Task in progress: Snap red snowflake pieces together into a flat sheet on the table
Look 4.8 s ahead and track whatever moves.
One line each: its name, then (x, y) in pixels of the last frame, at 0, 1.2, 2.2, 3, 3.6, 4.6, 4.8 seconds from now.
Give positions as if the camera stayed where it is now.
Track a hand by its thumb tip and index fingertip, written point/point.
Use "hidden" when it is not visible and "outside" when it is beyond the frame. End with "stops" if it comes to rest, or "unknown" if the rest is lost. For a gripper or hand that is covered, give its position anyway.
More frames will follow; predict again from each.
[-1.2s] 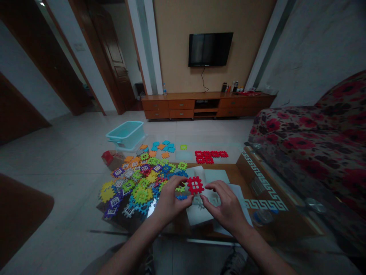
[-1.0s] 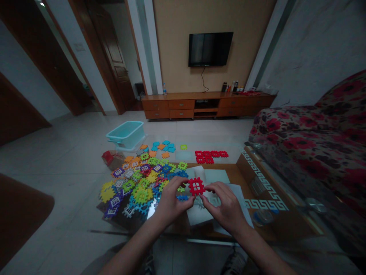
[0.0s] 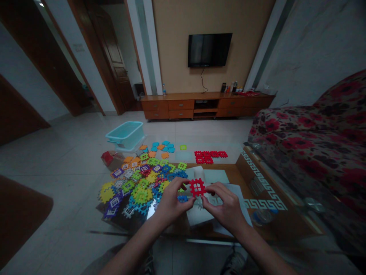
red snowflake piece: (197, 187) (223, 164) (219, 159) stops
left hand: (192, 198)/(191, 184) (206, 248)/(200, 232) (212, 240)/(201, 229) stops
right hand: (207, 195)/(205, 193) (226, 168)/(228, 168) (222, 163)/(223, 164) stops

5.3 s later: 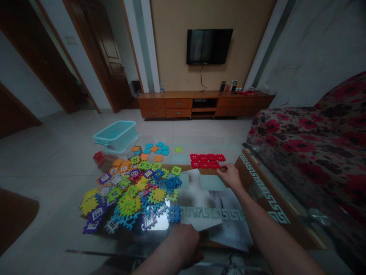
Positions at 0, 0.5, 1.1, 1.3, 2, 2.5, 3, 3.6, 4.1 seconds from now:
left hand: (204, 260)/(194, 246) (203, 259)/(193, 246) (203, 259)/(193, 247) (203, 259)/(193, 247) (202, 259)/(194, 247) (203, 261)/(194, 248) (198, 256)/(191, 245) (160, 203)/(162, 195) (170, 221)/(172, 202)
right hand: (218, 169)/(220, 168) (218, 169)/(220, 168) (218, 169)/(220, 168) (218, 169)/(220, 168) (218, 169)/(220, 168) (220, 168)/(222, 169) (236, 167)/(233, 168) (205, 195)/(203, 191) (196, 214)/(192, 201)

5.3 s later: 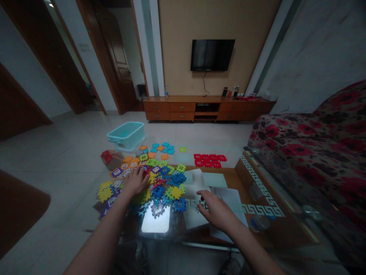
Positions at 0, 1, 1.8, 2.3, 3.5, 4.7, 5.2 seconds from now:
red snowflake piece: hidden (145, 170) (145, 170) (145, 170) (144, 167) (204, 193) (213, 194)
purple piece with white window: (145, 168) (132, 171) (158, 169) stops
left hand: (148, 175)/(144, 168) (131, 171)/(132, 168) (150, 173)/(147, 168) (152, 174)/(149, 170) (154, 173)/(150, 168) (196, 221)/(212, 203) (171, 177)/(171, 164)
right hand: (201, 205)/(197, 195) (202, 206)/(198, 198) (201, 205)/(198, 197) (202, 205)/(198, 197) (202, 206)/(199, 199) (205, 183)/(199, 182) (205, 183)/(204, 181)

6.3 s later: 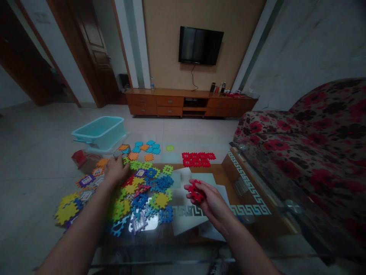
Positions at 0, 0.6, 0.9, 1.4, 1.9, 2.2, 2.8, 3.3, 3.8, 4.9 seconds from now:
red snowflake piece: (196, 192) (195, 193) (196, 193) (199, 199) (209, 196) (201, 192) (197, 192) (195, 192) (189, 196) (188, 206)
red snowflake piece: hidden hidden hidden (117, 172) (160, 186) (173, 191) (170, 192) (185, 194) (186, 200) (185, 206)
left hand: (129, 162)/(122, 156) (131, 161)/(125, 156) (128, 169)/(124, 156) (120, 182)/(121, 162) (161, 189)/(155, 172) (177, 196)/(169, 175) (179, 191)/(168, 188) (182, 193)/(186, 187) (187, 201)/(188, 190) (188, 203)/(184, 197)
right hand: (194, 183)/(190, 181) (194, 183)/(190, 181) (194, 185)/(190, 182) (197, 190)/(195, 188) (200, 192)/(202, 187) (197, 190)/(197, 184) (195, 193)/(197, 185) (197, 191)/(195, 182) (193, 195)/(191, 189) (188, 214)/(184, 195)

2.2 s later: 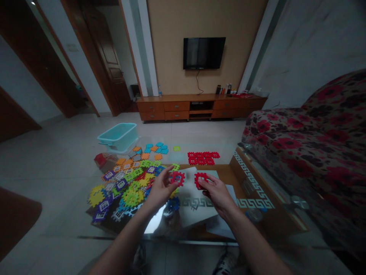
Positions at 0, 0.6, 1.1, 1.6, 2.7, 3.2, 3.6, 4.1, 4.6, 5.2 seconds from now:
red snowflake piece: (201, 181) (197, 181) (196, 180) (191, 183) (189, 189) (189, 191) (189, 193) (189, 194) (189, 194) (182, 183)
red snowflake piece: (178, 180) (176, 180) (187, 182) (187, 185) (187, 190) (187, 192) (187, 194) (187, 194) (187, 194) (181, 183)
left hand: (181, 183)/(175, 168) (182, 179)/(174, 178) (185, 180)/(188, 177) (188, 185)/(190, 179) (189, 187)/(187, 184) (189, 191)/(190, 187) (189, 189)/(192, 192) (189, 191)/(191, 193) (189, 190)/(192, 192) (178, 178)/(184, 178)
right hand: (198, 179)/(198, 176) (196, 181)/(199, 176) (197, 179)/(197, 174) (194, 182)/(193, 179) (190, 197)/(186, 181) (190, 200)/(186, 183) (192, 201)/(187, 184) (192, 201)/(186, 184) (190, 201)/(186, 184) (189, 192)/(190, 187)

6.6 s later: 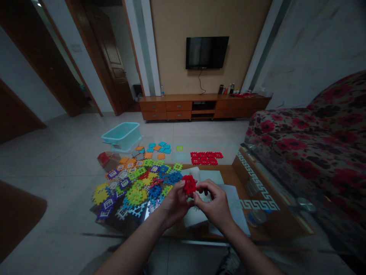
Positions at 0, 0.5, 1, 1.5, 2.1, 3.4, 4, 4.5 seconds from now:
red snowflake piece: (189, 186) (192, 181) (192, 182) (192, 182) (191, 182) (192, 182) (218, 162) (224, 160)
red snowflake piece: (188, 186) (192, 182) (191, 183) (191, 183) (191, 182) (192, 183) (218, 163) (224, 160)
left hand: (185, 181)/(195, 182) (189, 183)/(191, 180) (191, 182)/(188, 173) (188, 179)/(186, 177) (187, 178)/(185, 179) (183, 176)/(183, 177) (212, 237)/(210, 226) (220, 246)/(212, 225)
right hand: (197, 193)/(196, 192) (200, 189)/(200, 188) (201, 190)/(199, 188) (201, 190)/(199, 187) (200, 189)/(198, 185) (200, 189)/(198, 186) (222, 168)/(223, 168) (227, 163)/(228, 164)

